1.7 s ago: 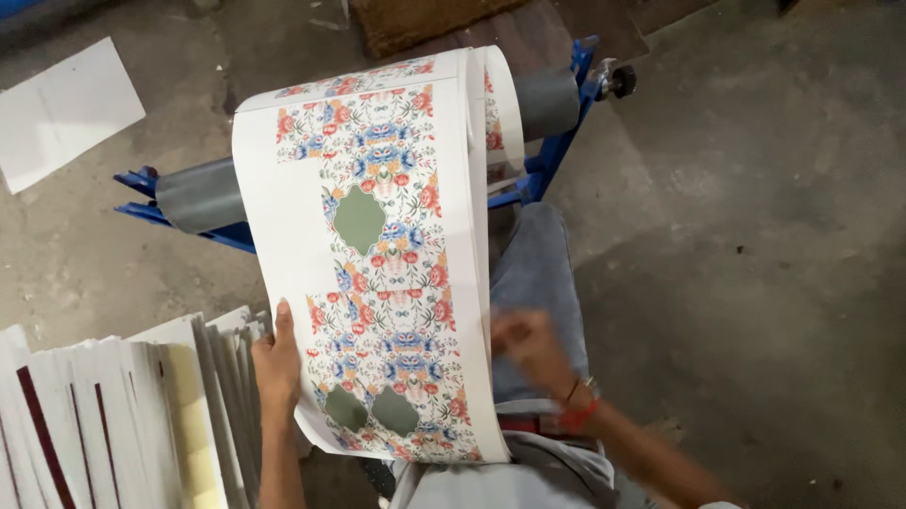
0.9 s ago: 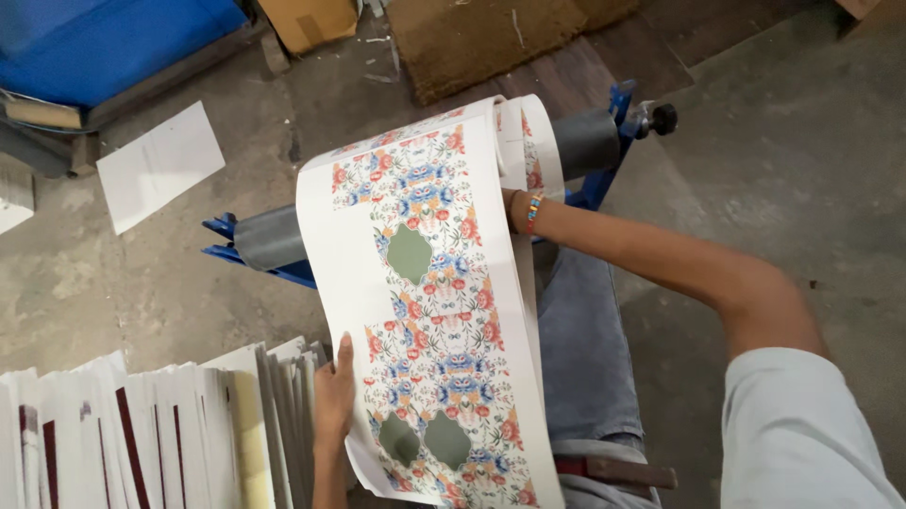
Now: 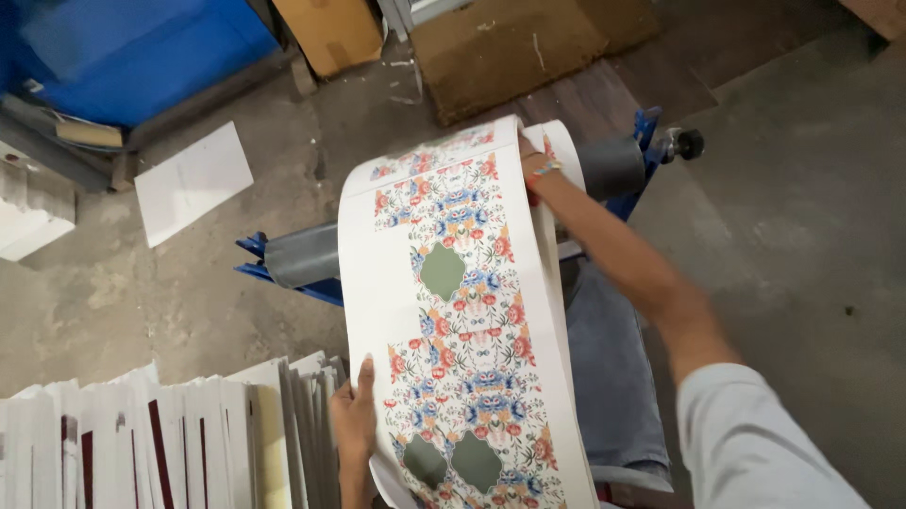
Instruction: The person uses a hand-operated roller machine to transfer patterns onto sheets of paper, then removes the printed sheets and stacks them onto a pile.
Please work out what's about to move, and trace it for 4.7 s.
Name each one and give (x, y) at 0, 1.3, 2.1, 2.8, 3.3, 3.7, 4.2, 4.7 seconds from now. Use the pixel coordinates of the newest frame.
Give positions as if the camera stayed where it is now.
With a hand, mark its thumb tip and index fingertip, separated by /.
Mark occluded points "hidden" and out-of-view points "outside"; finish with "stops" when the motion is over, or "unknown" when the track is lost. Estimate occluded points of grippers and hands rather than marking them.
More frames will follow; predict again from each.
bundle of floral printed sheets: (460, 304) (475, 324) (426, 324) (450, 326) (462, 297) (478, 349) (466, 350) (514, 303)
left hand: (368, 362)/(376, 400) (385, 345)/(396, 352) outside/(363, 490) outside outside outside/(310, 508) outside/(274, 507) outside/(280, 483)
right hand: (491, 169)/(492, 154) (549, 334)/(533, 318) (466, 413)/(459, 397) (550, 214)/(548, 193) (670, 275)/(683, 227) (672, 262)/(658, 230) (618, 274)/(644, 227) (864, 344)/(888, 262)

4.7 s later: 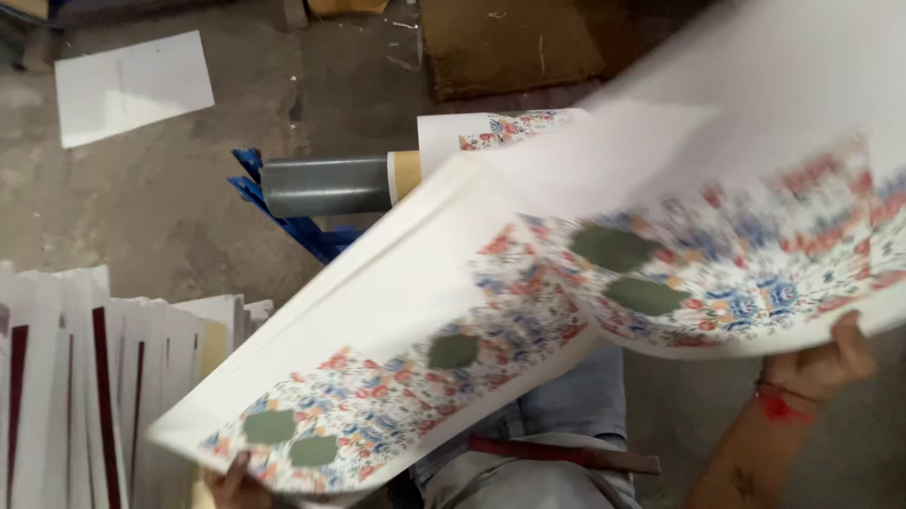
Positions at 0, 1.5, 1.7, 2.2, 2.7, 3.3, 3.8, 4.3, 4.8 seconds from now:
bundle of floral printed sheets: (531, 262) (544, 236) (461, 237) (477, 240) (466, 240) (464, 239) (482, 240) (495, 233) (507, 230)
left hand: (250, 449)/(233, 420) (478, 315)/(438, 268) (519, 331)/(509, 318) (474, 321)/(490, 308) (486, 325)/(494, 305) (489, 328)/(496, 315) (484, 314)/(498, 311) (477, 310)/(487, 303) (476, 313)/(482, 305)
right hand: (825, 315)/(847, 258) (533, 309)/(533, 282) (487, 362)/(480, 289) (657, 233)/(652, 219) (649, 231)/(703, 211) (571, 335)/(582, 327) (750, 294)/(754, 301) (787, 312)/(792, 333) (889, 306)/(884, 291)

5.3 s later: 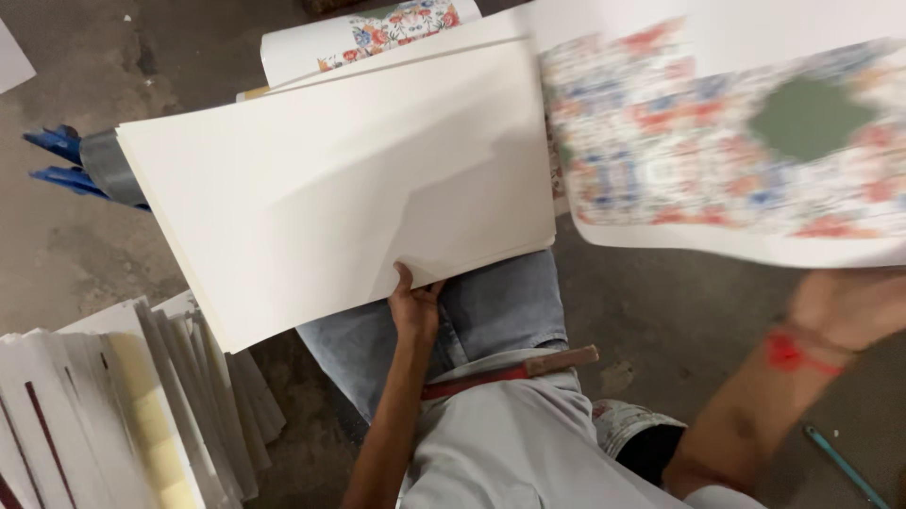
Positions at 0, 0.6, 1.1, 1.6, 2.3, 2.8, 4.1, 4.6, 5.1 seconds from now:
bundle of floral printed sheets: (411, 170) (370, 173) (391, 168) (373, 187) (347, 165) (332, 171) (413, 161) (431, 138) (492, 158)
long red knife with wooden handle: (510, 373) (510, 373) (510, 373) (510, 373) (527, 358) (554, 289) (660, 56) (500, 361) (500, 361)
left hand: (397, 264)/(403, 255) (422, 284)/(417, 268) (416, 264)/(423, 252) (466, 282)/(464, 257) (455, 227)/(473, 223) (476, 220)/(490, 213) (448, 253)/(456, 249) (461, 241)/(476, 240) (437, 285)/(441, 267)
right hand: outside (655, 153)/(638, 163) (704, 149)/(714, 128) (514, 275)/(492, 243) (539, 370)/(537, 352) (558, 304)/(573, 292) (647, 68)/(662, 78) (517, 308)/(506, 290) (701, 132)/(679, 145)

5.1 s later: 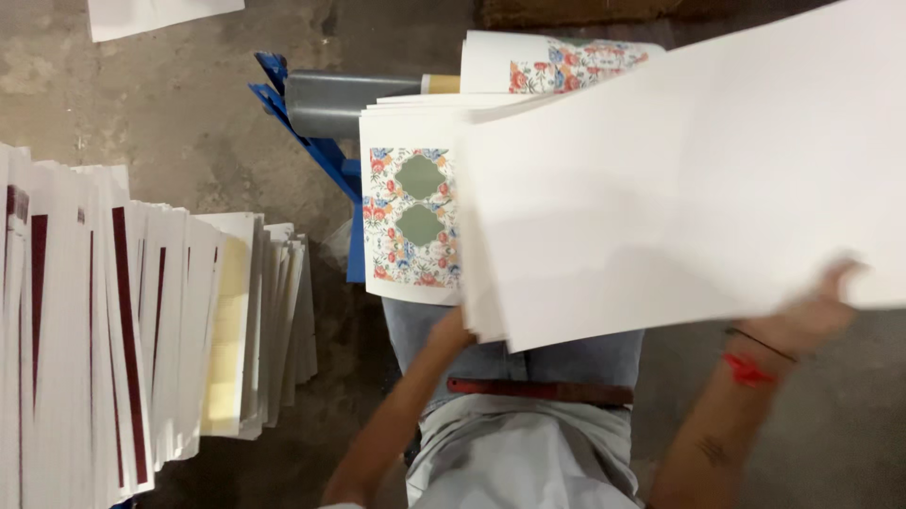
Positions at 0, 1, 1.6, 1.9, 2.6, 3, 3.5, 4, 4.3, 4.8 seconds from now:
bundle of floral printed sheets: (609, 205) (528, 213) (547, 262) (548, 275) (609, 153) (605, 161) (583, 133) (646, 147) (609, 177) (546, 244)
left hand: (520, 296)/(527, 282) (369, 178)/(383, 191) (346, 158)/(364, 160) (346, 179)/(356, 207) (455, 239)/(446, 221) (521, 209)/(528, 194) (517, 219)/(516, 205) (610, 59)/outside (512, 35)/outside (344, 240)/(340, 234)
right hand: (823, 255)/(791, 260) (701, 187)/(710, 183) (828, 194)/(771, 185) (813, 184)/(773, 215) (736, 159)/(758, 159) (578, 262)/(540, 217) (662, 66)/outside (693, 203)/(699, 188) (680, 247)/(691, 232) (712, 262)/(710, 273)

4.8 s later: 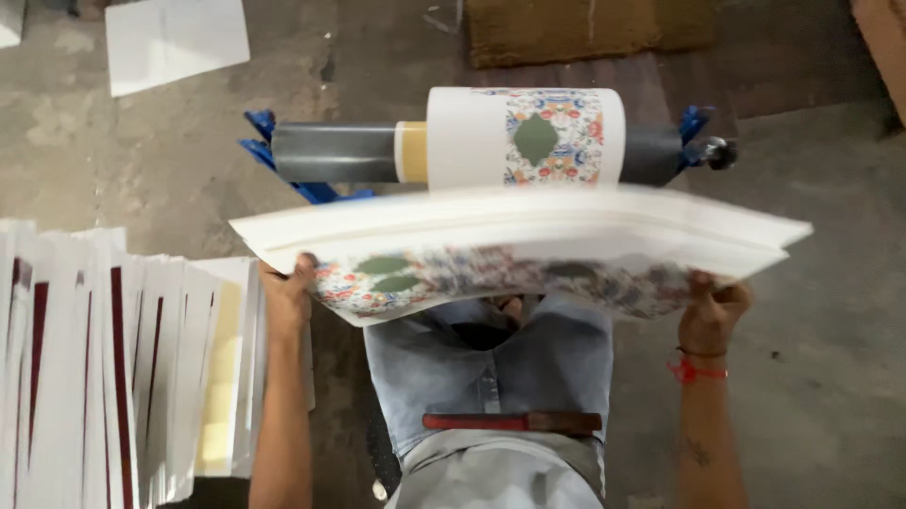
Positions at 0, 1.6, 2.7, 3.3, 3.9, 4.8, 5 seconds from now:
bundle of floral printed sheets: (517, 254) outside hidden hidden hidden hidden hidden
long red knife with wooden handle: (512, 421) (512, 421) (512, 421) (426, 415) (522, 290) (496, 254) (507, 241)
roll of floral printed paper: (524, 139) (524, 139) (524, 139) (452, 140) (436, 147) stops
right hand: (689, 266)/(688, 278) outside (411, 335)/(417, 329) (464, 432)/(480, 414) (529, 331)/(516, 317) (499, 257)/(478, 264) (507, 241)/(487, 241)

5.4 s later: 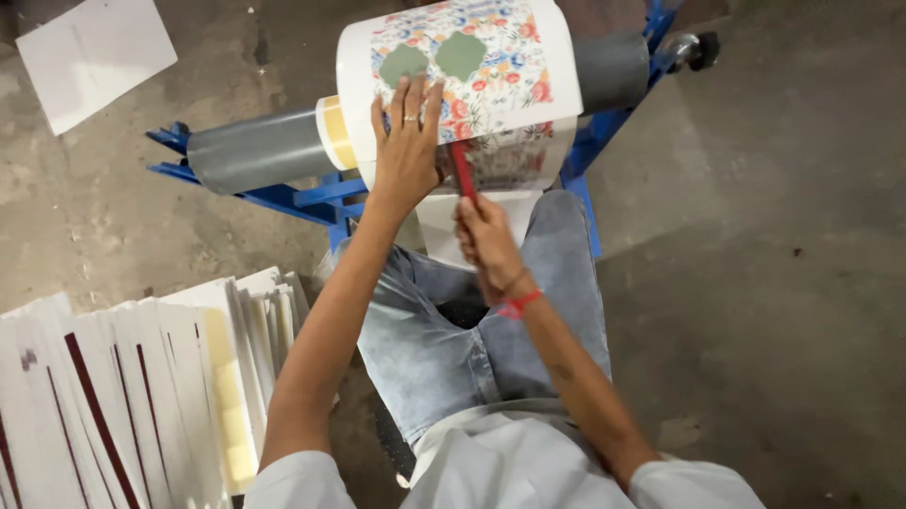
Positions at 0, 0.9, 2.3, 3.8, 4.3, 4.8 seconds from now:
long red knife with wooden handle: (470, 205) (560, 173) (478, 197) (546, 191) (571, 127) (477, 224)
roll of floral printed paper: (456, 102) (470, 96) (474, 106) (471, 92) stops
left hand: (450, 151)/(436, 81) (450, 119)/(450, 67) (450, 70)/(448, 38) (442, 55)/(442, 32) (454, 91)/(447, 48) (449, 129)/(456, 84)
right hand: (471, 197)/(466, 216) (561, 169)/(544, 182) (482, 182)/(475, 197) (551, 176)/(535, 189) (576, 110)/(562, 120) (476, 195)/(475, 213)

